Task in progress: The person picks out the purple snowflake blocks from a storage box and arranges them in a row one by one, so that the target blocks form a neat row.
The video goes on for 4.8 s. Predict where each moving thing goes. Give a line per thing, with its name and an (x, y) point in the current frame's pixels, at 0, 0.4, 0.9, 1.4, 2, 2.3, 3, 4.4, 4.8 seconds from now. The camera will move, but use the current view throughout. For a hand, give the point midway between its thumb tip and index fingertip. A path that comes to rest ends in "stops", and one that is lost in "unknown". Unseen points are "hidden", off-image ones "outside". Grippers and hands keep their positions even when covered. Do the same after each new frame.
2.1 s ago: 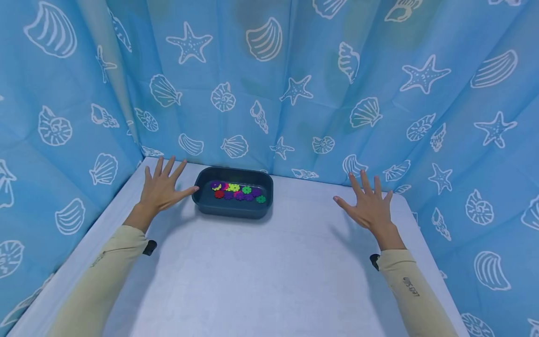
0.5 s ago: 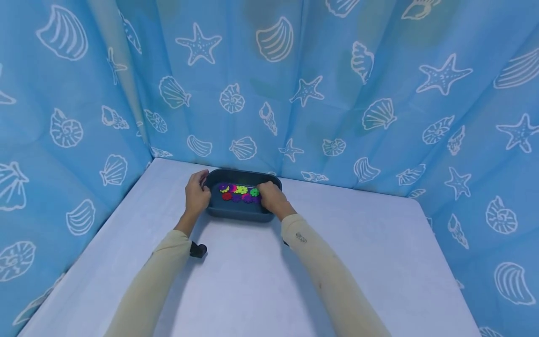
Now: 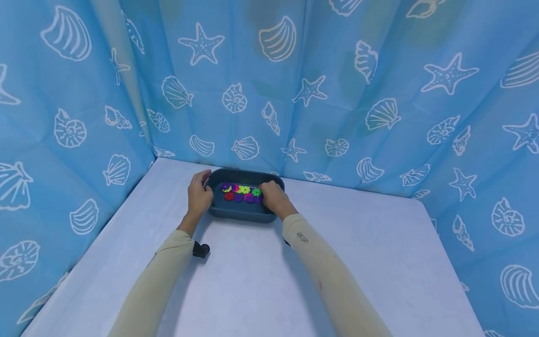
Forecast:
purple snowflake block: hidden hidden hidden (272, 181) (295, 196) (294, 200) (293, 201) hidden (294, 202)
right hand: (266, 193) (267, 195) (265, 193) (274, 179) (297, 193) (296, 199) (295, 200) (263, 183) (251, 191)

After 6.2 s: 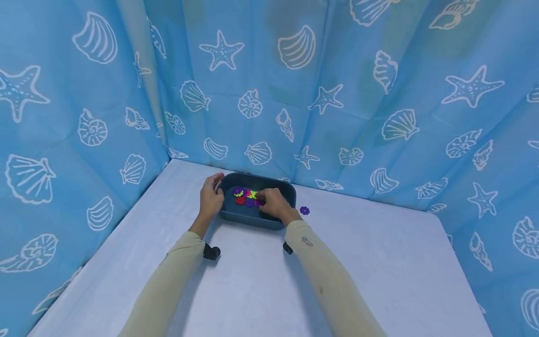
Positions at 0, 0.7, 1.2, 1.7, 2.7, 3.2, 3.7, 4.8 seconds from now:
purple snowflake block: (258, 202) (261, 195) (289, 184) (314, 200) (313, 210) (313, 210) hidden (314, 212)
right hand: (261, 200) (262, 191) (289, 182) (314, 198) (314, 209) (314, 209) (287, 188) (276, 201)

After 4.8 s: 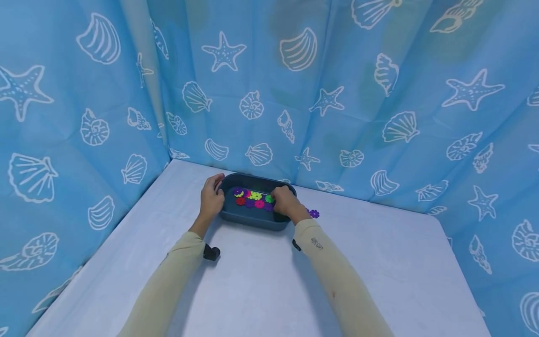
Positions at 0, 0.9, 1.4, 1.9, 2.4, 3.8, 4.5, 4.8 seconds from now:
purple snowflake block: hidden hidden hidden (272, 204) (271, 202) (277, 191) (323, 205) (325, 213)
right hand: (277, 202) (275, 203) (274, 203) (273, 203) (272, 203) (281, 192) (326, 205) (329, 212)

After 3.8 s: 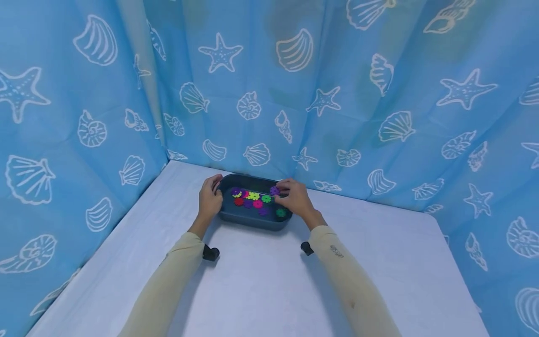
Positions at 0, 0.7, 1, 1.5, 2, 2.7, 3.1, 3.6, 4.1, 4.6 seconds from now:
purple snowflake block: (275, 191) (321, 204) (323, 212) stops
right hand: (279, 192) (324, 205) (327, 212) (325, 213) (323, 213) (292, 191) (264, 200) (263, 207) stops

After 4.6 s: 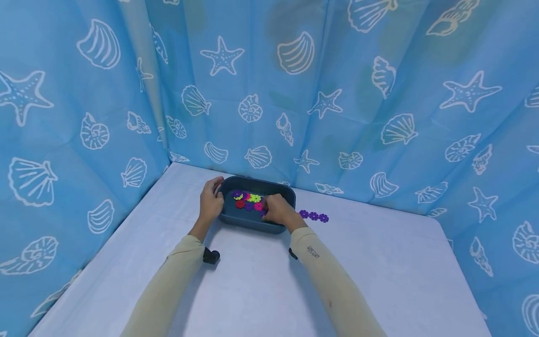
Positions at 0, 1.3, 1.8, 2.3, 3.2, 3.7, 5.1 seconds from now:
purple snowflake block: (265, 210) (273, 197) (317, 200) (334, 216) stops
right hand: (265, 211) (275, 196) (318, 199) (335, 215) (332, 213) (288, 193) (251, 205)

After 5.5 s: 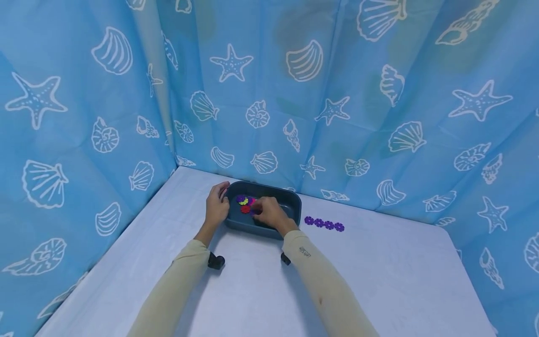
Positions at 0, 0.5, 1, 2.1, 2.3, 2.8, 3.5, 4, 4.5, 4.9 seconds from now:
purple snowflake block: (254, 212) (254, 214) (252, 213) (253, 204) (267, 197) (321, 204) (350, 228) stops
right hand: (257, 210) (256, 210) (256, 210) (260, 204) (272, 198) (324, 203) (352, 227) (350, 227) (350, 227) (341, 214)

